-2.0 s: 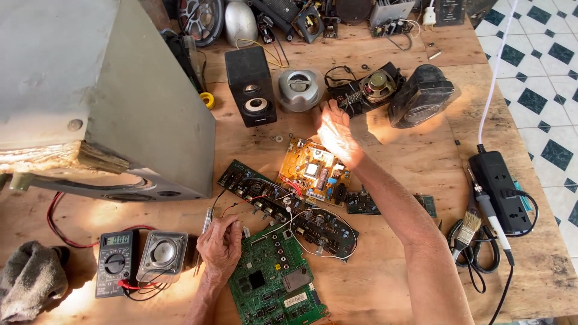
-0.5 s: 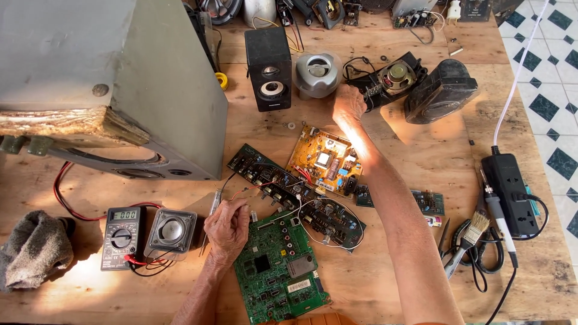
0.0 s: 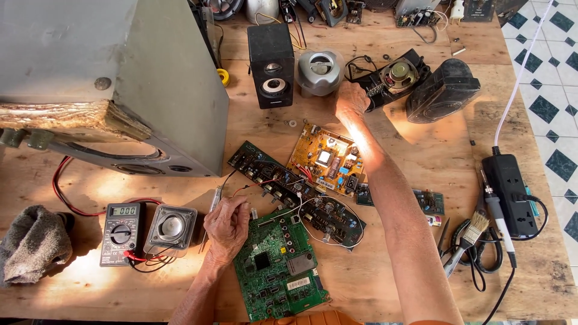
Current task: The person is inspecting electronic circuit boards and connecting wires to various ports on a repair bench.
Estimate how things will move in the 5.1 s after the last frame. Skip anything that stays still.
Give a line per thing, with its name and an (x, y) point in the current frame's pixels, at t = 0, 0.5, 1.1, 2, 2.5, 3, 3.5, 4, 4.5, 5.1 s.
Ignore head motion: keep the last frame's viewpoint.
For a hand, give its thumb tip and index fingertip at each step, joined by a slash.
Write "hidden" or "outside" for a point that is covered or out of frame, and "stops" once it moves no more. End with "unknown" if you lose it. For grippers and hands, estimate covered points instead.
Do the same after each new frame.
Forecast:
right hand: (340, 96)/(342, 98) (336, 98)/(342, 96) (310, 116)/(304, 111) (294, 109)/(294, 112) (287, 120)/(284, 117) (289, 110)/(291, 111) (292, 123)/(292, 114) (290, 120)/(300, 107) (296, 111)/(296, 116) (344, 121)/(340, 122)

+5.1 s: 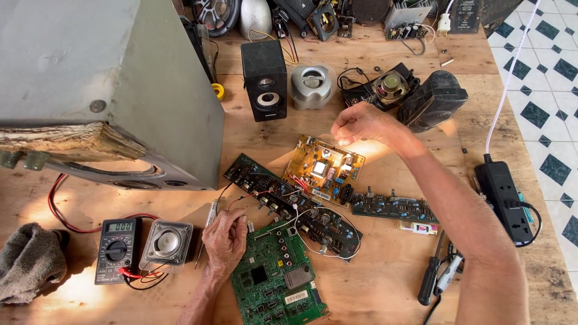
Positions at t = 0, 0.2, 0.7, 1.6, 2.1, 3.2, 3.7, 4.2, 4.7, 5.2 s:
left hand: (242, 215)/(244, 214) (242, 214)/(245, 213) (238, 213)/(241, 213) (242, 215)/(242, 212) (238, 212)/(239, 210) (241, 214)/(240, 211) (239, 214)/(242, 213) (238, 212)/(240, 210) (225, 243)/(229, 238) (230, 286)/(219, 270)
right hand: (337, 134)/(334, 134) (326, 65)/(323, 58) (319, 19)/outside (538, 193)/(542, 177) (506, 214)/(538, 198) (426, 260)/(460, 238) (416, 240)/(437, 215) (390, 222)/(400, 197) (370, 208)/(373, 188) (327, 196)/(327, 167)

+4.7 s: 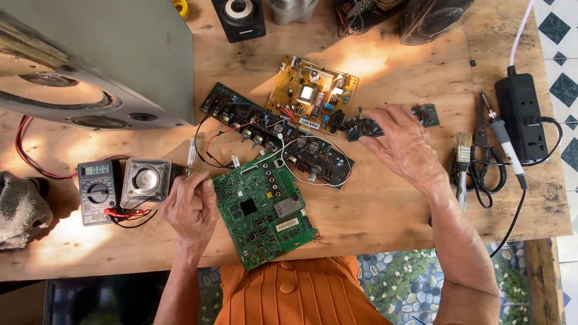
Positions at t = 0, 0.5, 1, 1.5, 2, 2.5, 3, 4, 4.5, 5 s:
yellow power supply board: (312, 94) (306, 92) (307, 86) (290, 82) stops
long dark circuit board: (279, 133) (279, 133) (279, 133) (279, 133) (279, 133) (272, 132) (269, 129) (266, 125) (267, 128) (278, 135)
dark amplifier board with knobs and red wires: (257, 127) (257, 127) (257, 127) (257, 127) (257, 127) (257, 127) (257, 126) (254, 133) (211, 117) (221, 105)
white wire with connector: (316, 161) (316, 161) (316, 161) (316, 161) (316, 161) (316, 161) (316, 161) (316, 161) (316, 161) (281, 143)
left hand: (205, 179)/(210, 174) (218, 220)/(205, 206) (222, 217)/(215, 205) (223, 205)/(219, 193) (213, 213)/(203, 201) (229, 212)/(219, 198) (227, 209)/(220, 199) (249, 167)/(229, 137) (230, 139)/(218, 133) (238, 121)/(228, 114)
right hand: (362, 133)/(365, 110) (316, 126)/(314, 92) (316, 109)/(323, 75) (306, 102)/(305, 72) (297, 153)/(306, 121) (301, 158)/(304, 121) (307, 153)/(308, 124) (286, 166)/(301, 136) (279, 179)/(298, 136) (281, 197)/(289, 194)

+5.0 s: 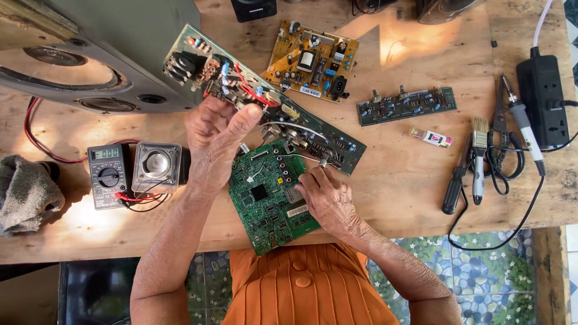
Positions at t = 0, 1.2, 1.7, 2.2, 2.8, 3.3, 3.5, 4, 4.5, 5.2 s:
green main circuit board: (271, 197) (344, 187) stops
long dark circuit board: (296, 119) (302, 111) (291, 108) (295, 107) (287, 103) (287, 105) (287, 106) (285, 99) (291, 103) (310, 93)
dark amplifier board with knobs and red wires: (237, 88) (252, 93) (263, 92) (260, 88) (273, 127) (281, 129) (281, 129) (277, 125) (274, 112) (275, 91)
white wire with connector: (298, 128) (311, 133) (311, 133) (311, 133) (311, 133) (311, 133) (311, 133) (311, 133) (311, 133) (328, 105)
left hand: (256, 105)/(246, 97) (259, 95)/(255, 95) (278, 126)/(275, 113) (279, 118)/(271, 111) (270, 137)/(271, 135) (277, 136)/(277, 141) (278, 136)/(278, 138) (273, 128)/(271, 131) (261, 118)/(264, 103) (252, 94)/(264, 88)
right hand: (295, 184)/(303, 181) (350, 149)/(351, 146) (330, 131)/(341, 102) (322, 130)/(336, 102) (323, 133)/(338, 97) (327, 130)/(335, 106) (326, 130)/(331, 104) (319, 124)/(331, 94) (335, 140)/(337, 104) (332, 185)/(348, 145)

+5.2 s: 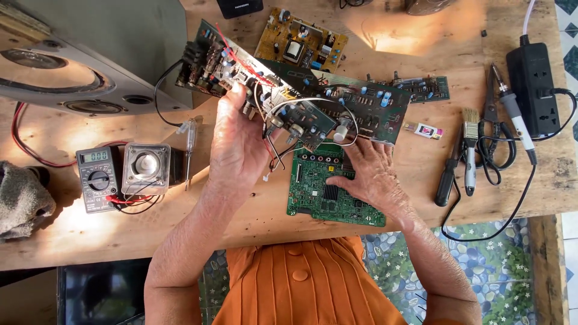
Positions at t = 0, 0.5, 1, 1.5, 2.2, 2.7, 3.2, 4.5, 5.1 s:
yellow power supply board: (301, 43) (301, 43) (301, 43) (301, 43) (301, 43) (301, 43) (352, 35) (387, 45) (387, 45)
green main circuit board: (338, 183) (339, 182) (339, 180) (331, 167) (305, 152) (310, 154) stops
long dark circuit board: (296, 88) (314, 79) (308, 73) (305, 77) (298, 71) (303, 74) (323, 71) stops
dark amplifier board with knobs and red wires: (264, 88) (286, 72) (280, 66) (279, 66) (272, 65) (272, 67) (292, 59) (300, 65) (297, 63)
white wire with connector: (312, 100) (333, 88) (333, 86) (333, 87) (333, 112) (339, 114) (358, 113) (364, 127) (363, 126)
left hand: (239, 91)/(252, 85) (273, 70)/(278, 71) (270, 68)/(261, 66) (270, 66)/(266, 62) (258, 63)/(262, 61) (261, 68)/(265, 66) (281, 64)/(284, 60) (290, 66)/(293, 64) (288, 66)/(289, 66)
right hand: (326, 181)/(340, 141) (315, 168)/(320, 146) (330, 163)/(337, 152) (320, 143)/(320, 136) (334, 126)/(324, 120) (368, 77)/(351, 76) (352, 69)/(371, 55) (320, 166)/(329, 141) (316, 167)/(324, 147)

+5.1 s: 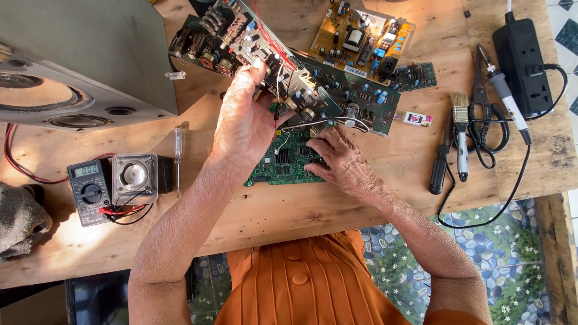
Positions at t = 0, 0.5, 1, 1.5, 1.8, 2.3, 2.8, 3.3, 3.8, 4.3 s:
green main circuit board: (291, 153) (288, 115) (290, 76) (282, 62) stops
long dark circuit board: (292, 72) (280, 69) (278, 68) (280, 79) (273, 105) (249, 123) (289, 142) (302, 149) (306, 144) (299, 147)
dark amplifier board with knobs and red wires: (269, 61) (262, 58) (261, 58) (263, 73) (255, 116) (237, 145) (282, 165) (297, 159) (296, 141) (295, 122)
white wire with connector: (336, 120) (333, 122) (318, 128) (353, 137) (370, 141) (418, 114) (416, 146) (423, 142) stops
left hand: (260, 66)/(263, 65) (250, 59)/(254, 56) (248, 59)/(252, 57) (254, 85)/(264, 75) (252, 134)/(266, 117) (231, 159)/(237, 145) (280, 164)/(277, 166) (313, 158)/(307, 151) (314, 142)/(304, 140) (316, 117)/(311, 114)
right hand: (304, 165)/(310, 143) (316, 121)/(288, 124) (285, 120)/(296, 91) (309, 119)/(311, 97) (330, 129)/(328, 116) (431, 104)/(408, 93) (403, 142)/(396, 134) (387, 144)/(381, 130) (386, 137)/(386, 126) (374, 141)/(380, 129)

